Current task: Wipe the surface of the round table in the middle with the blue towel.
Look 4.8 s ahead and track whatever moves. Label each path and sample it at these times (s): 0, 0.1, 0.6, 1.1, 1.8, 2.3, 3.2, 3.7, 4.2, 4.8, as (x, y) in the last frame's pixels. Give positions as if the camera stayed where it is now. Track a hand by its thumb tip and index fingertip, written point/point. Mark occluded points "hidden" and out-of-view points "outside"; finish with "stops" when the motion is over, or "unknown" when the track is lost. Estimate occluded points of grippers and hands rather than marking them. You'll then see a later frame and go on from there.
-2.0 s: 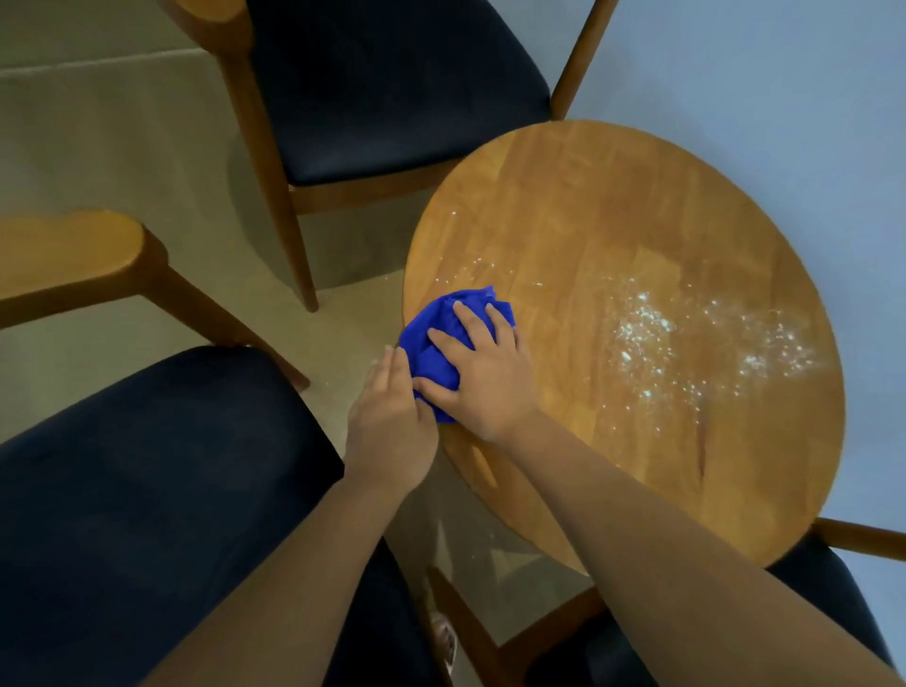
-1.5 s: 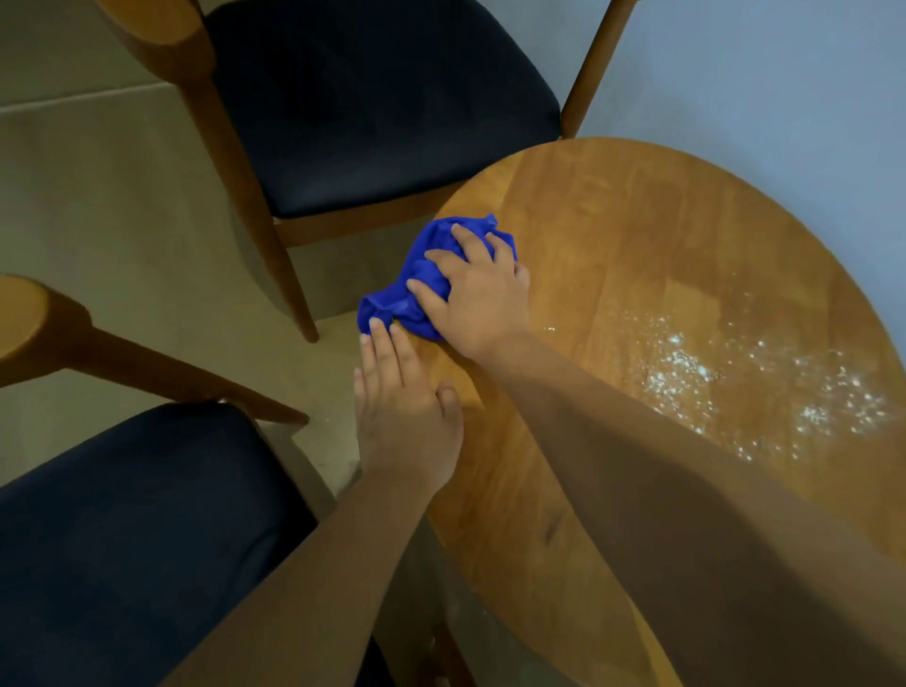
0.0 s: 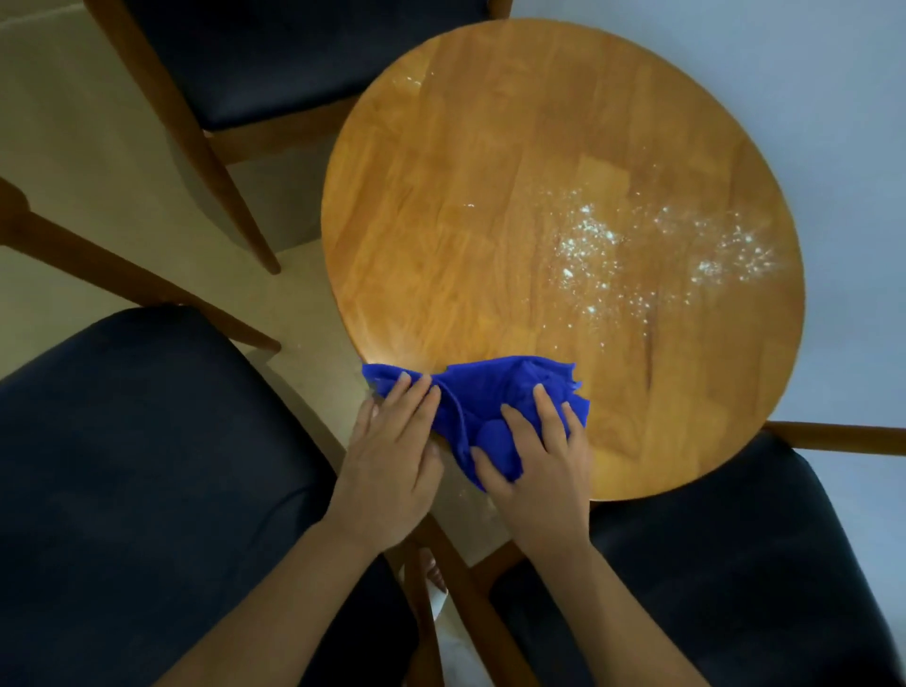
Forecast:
blue towel: (488, 401) (488, 396) (434, 205) (403, 64) (442, 134) (480, 331) (733, 336) (773, 259) (770, 245) (676, 278)
left hand: (436, 436)/(432, 384) (430, 401)/(414, 344) (404, 232)/(371, 179) (444, 231)/(411, 203) (441, 214)/(427, 181) (486, 418)/(485, 375) (662, 459)/(652, 414) (663, 457)/(651, 412) (668, 457)/(651, 414) (669, 423)/(663, 382)
right hand: (475, 445)/(499, 416) (473, 426)/(497, 402) (417, 227)/(432, 199) (395, 42)/(417, 28) (442, 158)/(458, 140) (482, 382)/(491, 358) (753, 371)/(750, 356) (779, 272)/(827, 261) (757, 255)/(775, 251) (652, 301)/(667, 291)

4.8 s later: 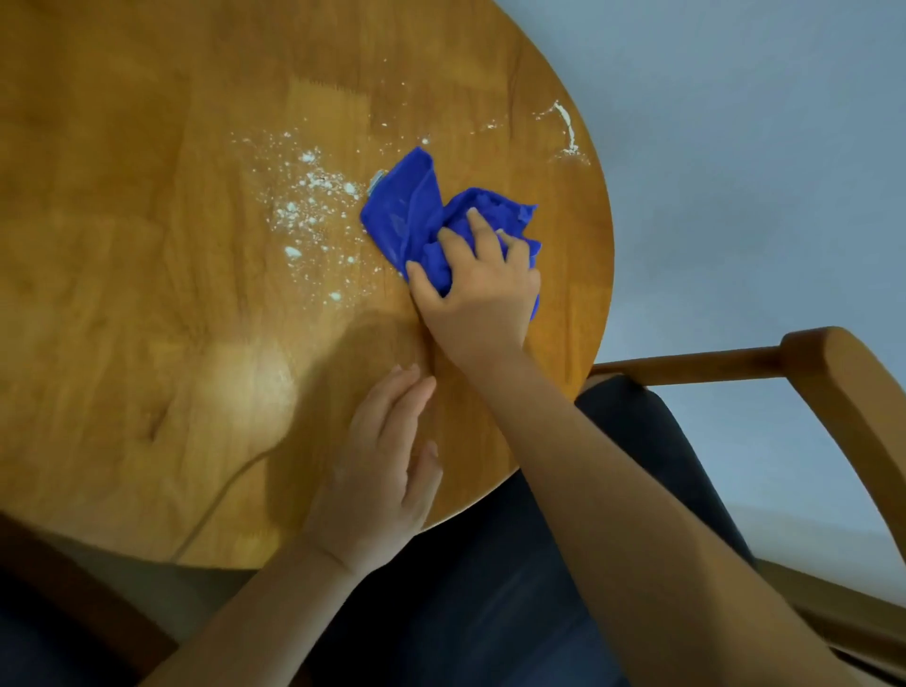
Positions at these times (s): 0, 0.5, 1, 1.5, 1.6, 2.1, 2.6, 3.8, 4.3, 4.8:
blue towel: (442, 227) (248, 233) (451, 95) (593, 150) (601, 208) (485, 235) hidden hidden hidden hidden
left hand: (433, 428)/(432, 370) (237, 332)/(198, 260) (363, 265)/(340, 200) (417, 287)/(404, 230) (411, 291)/(397, 228) (231, 364)/(206, 259) unknown
right hand: (415, 263)/(442, 245) (244, 294)/(254, 252) (440, 124)/(462, 98) (601, 152)/(610, 173) (623, 181)/(626, 208) (545, 139)/(529, 182) unknown

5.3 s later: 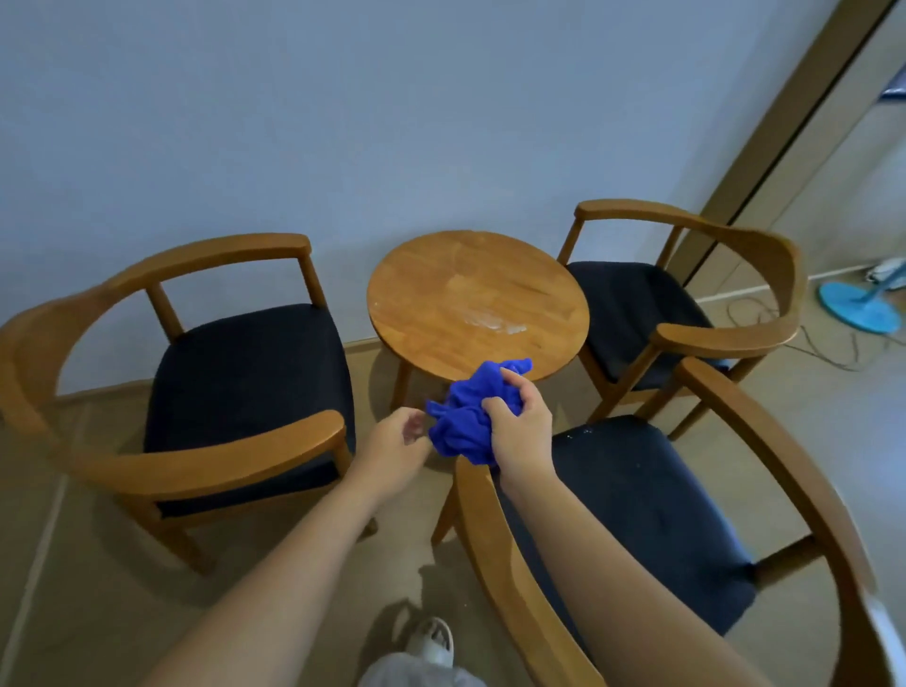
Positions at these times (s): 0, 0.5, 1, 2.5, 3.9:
blue towel: (471, 411) (473, 321) (479, 291) (480, 239) (413, 275)
left hand: (438, 428)/(431, 405) (412, 327)/(413, 315) (429, 293)/(433, 282) (431, 264)/(428, 252) (426, 283)/(409, 268)
right hand: (487, 397)/(501, 364) (486, 320)/(491, 295) (492, 295)/(502, 277) (473, 230)/(490, 222) (414, 280)/(407, 269)

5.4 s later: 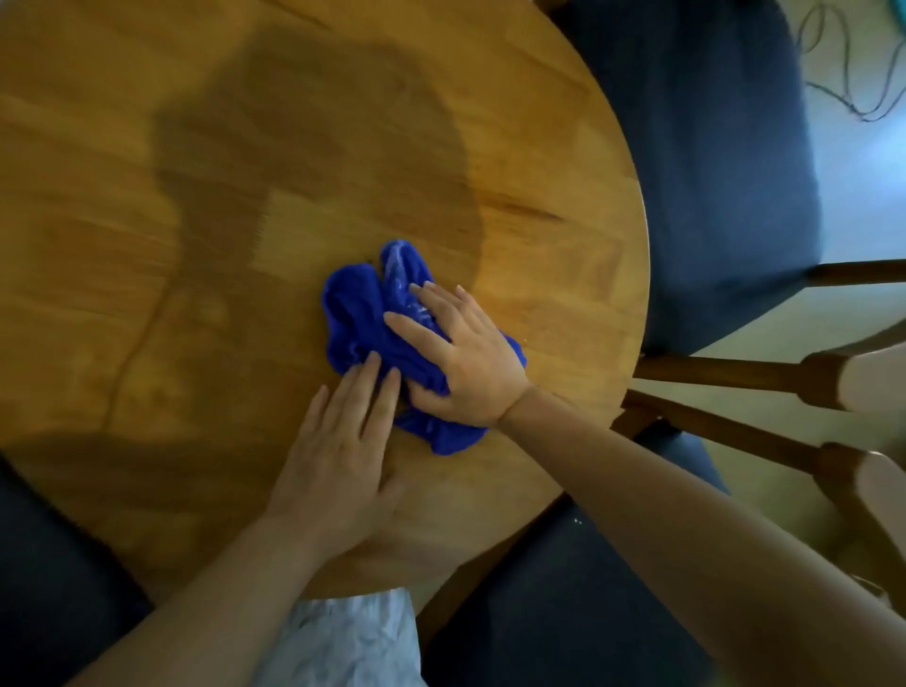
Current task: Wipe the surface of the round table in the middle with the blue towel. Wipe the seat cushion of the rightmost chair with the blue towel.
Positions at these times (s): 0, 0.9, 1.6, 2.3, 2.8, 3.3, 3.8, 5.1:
blue towel: (403, 337) (315, 548) outside outside (681, 589) (647, 500) (576, 550) (640, 561)
left hand: (395, 487)/(387, 375) (276, 660)/(278, 565) outside outside/(636, 666) (607, 661)/(627, 606) (579, 602)/(600, 551) (559, 599)/(556, 542) (615, 655)/(613, 590)
right hand: (401, 372)/(393, 301) (281, 613)/(305, 553) outside (677, 666)/(729, 675) (701, 558)/(737, 547) (633, 491)/(658, 461) (571, 551)/(559, 527) (682, 594)/(666, 561)

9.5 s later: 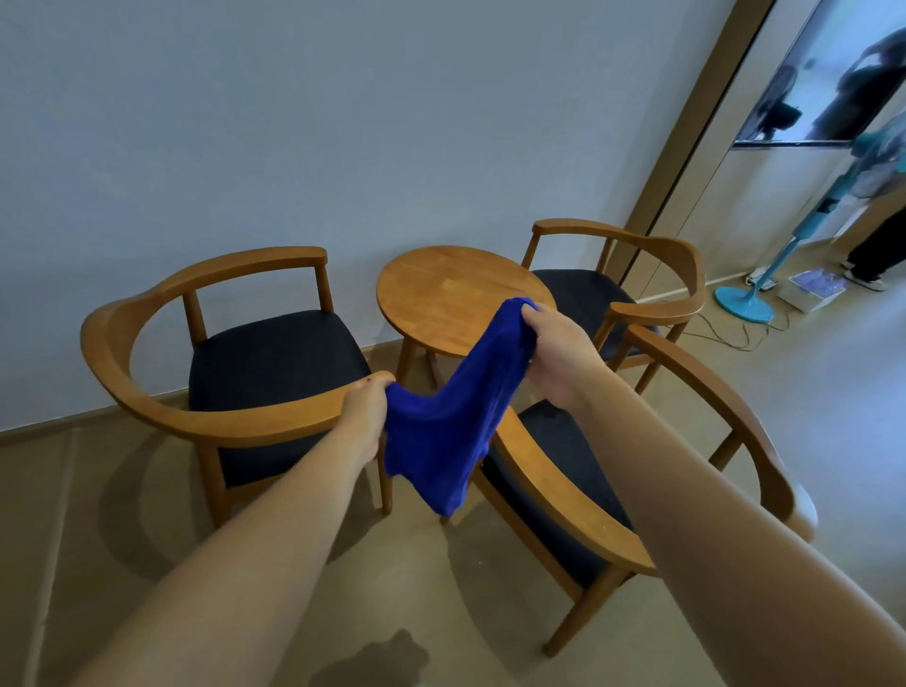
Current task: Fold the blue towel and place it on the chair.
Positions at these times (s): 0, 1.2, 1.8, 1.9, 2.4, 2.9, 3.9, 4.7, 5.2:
blue towel: (456, 418) (446, 422) (455, 373) (453, 363) (431, 364) (429, 445) (448, 396) (456, 424) (525, 458)
left hand: (391, 376)/(397, 385) (353, 402)/(341, 412) (314, 267)/(322, 268) (313, 257)/(316, 258) (318, 255)/(313, 245) (480, 368)/(486, 323) (448, 299)/(464, 299) (499, 357)/(490, 385) (518, 437)/(517, 427)
right hand: (520, 310)/(510, 313) (576, 277)/(564, 276) (585, 308)/(598, 293) (575, 318)/(577, 298) (584, 298)/(582, 307) (472, 326)/(473, 336) (496, 375)/(497, 370) (542, 366)/(533, 337) (584, 444)/(577, 432)

